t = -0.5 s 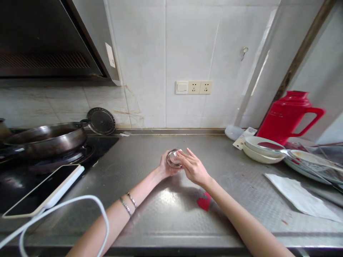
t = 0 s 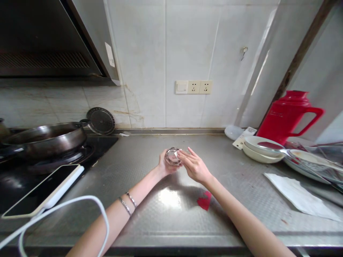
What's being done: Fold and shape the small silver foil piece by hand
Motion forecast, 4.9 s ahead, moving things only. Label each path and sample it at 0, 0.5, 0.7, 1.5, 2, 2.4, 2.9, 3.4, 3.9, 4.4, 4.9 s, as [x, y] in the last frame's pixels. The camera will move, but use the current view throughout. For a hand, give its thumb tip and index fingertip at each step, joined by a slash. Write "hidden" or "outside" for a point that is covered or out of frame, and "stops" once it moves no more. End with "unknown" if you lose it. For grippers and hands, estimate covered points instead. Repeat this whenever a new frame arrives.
small shiny glass cup: [173, 156] [172, 156] [173, 156] [175, 155] [175, 151] [179, 156] [181, 159] [181, 158] [178, 156] stops
small white tissue: [176, 153] [172, 158] [177, 156] [186, 142] [184, 149] [187, 154] [187, 155] [188, 156] hidden hidden hidden
left hand: [170, 149]/[178, 153] [168, 149]/[177, 155] [168, 149]/[178, 154] [173, 145]/[180, 152] [181, 159]/[172, 142] [184, 166]/[176, 143] [186, 169]/[177, 144] [186, 168]/[176, 145] [184, 164]/[170, 144] stops
right hand: [183, 163]/[174, 158] [181, 166]/[172, 161] [184, 164]/[176, 159] [191, 137]/[185, 141] [185, 144]/[181, 146] [184, 145]/[185, 150] [187, 142]/[176, 146] [188, 143]/[176, 146] [186, 144]/[177, 147] [187, 144]/[178, 145] [185, 144]/[176, 147]

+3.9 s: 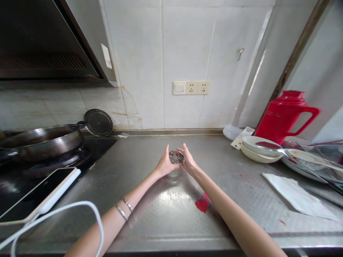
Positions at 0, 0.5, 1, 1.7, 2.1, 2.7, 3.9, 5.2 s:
small shiny glass cup: [176, 157] [177, 156] [176, 157] [180, 158] [180, 157] [184, 155] [178, 155] [180, 154]
left hand: [182, 165]/[168, 145] [184, 165]/[171, 145] [183, 165]/[169, 145] [185, 166]/[181, 152] [184, 164]/[180, 152] [184, 163]/[180, 150] [184, 165]/[174, 149] [183, 165]/[177, 150]
right hand: [184, 145]/[175, 148] [185, 145]/[176, 146] [183, 145]/[174, 148] [185, 144]/[174, 150] [188, 146]/[178, 149] [192, 145]/[182, 148] [185, 148]/[177, 148] [188, 144]/[179, 147]

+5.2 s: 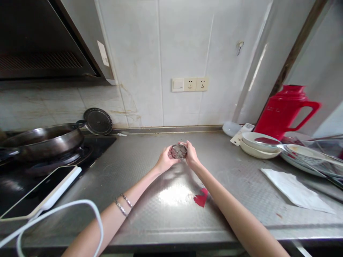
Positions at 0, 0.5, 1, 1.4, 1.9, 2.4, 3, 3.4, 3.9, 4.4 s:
small shiny glass cup: [178, 151] [174, 151] [173, 149] [174, 149] [175, 152] [177, 149] [175, 153] [172, 151] [177, 154] [172, 150]
left hand: [182, 162]/[176, 147] [180, 159]/[171, 145] [180, 155]/[171, 145] [180, 157]/[174, 146] [181, 161]/[174, 146] [180, 158]/[174, 145] [181, 160]/[173, 148] [180, 158]/[168, 146] [182, 162]/[176, 148] [180, 158]/[169, 145]
right hand: [186, 141]/[178, 144] [182, 142]/[174, 146] [186, 139]/[177, 145] [181, 145]/[177, 147] [182, 143]/[176, 145] [185, 142]/[178, 144] [183, 141]/[174, 148] [180, 143]/[173, 148] [183, 141]/[176, 148] [181, 143]/[175, 150]

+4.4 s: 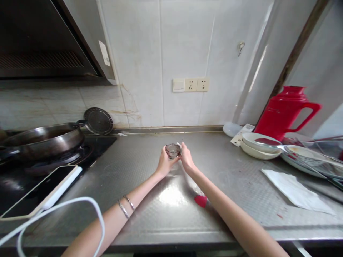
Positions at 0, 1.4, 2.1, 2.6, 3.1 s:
left hand: [181, 158]/[169, 146] [180, 157]/[177, 148] [180, 157]/[170, 144] [183, 164]/[178, 149] [179, 159]/[173, 149]

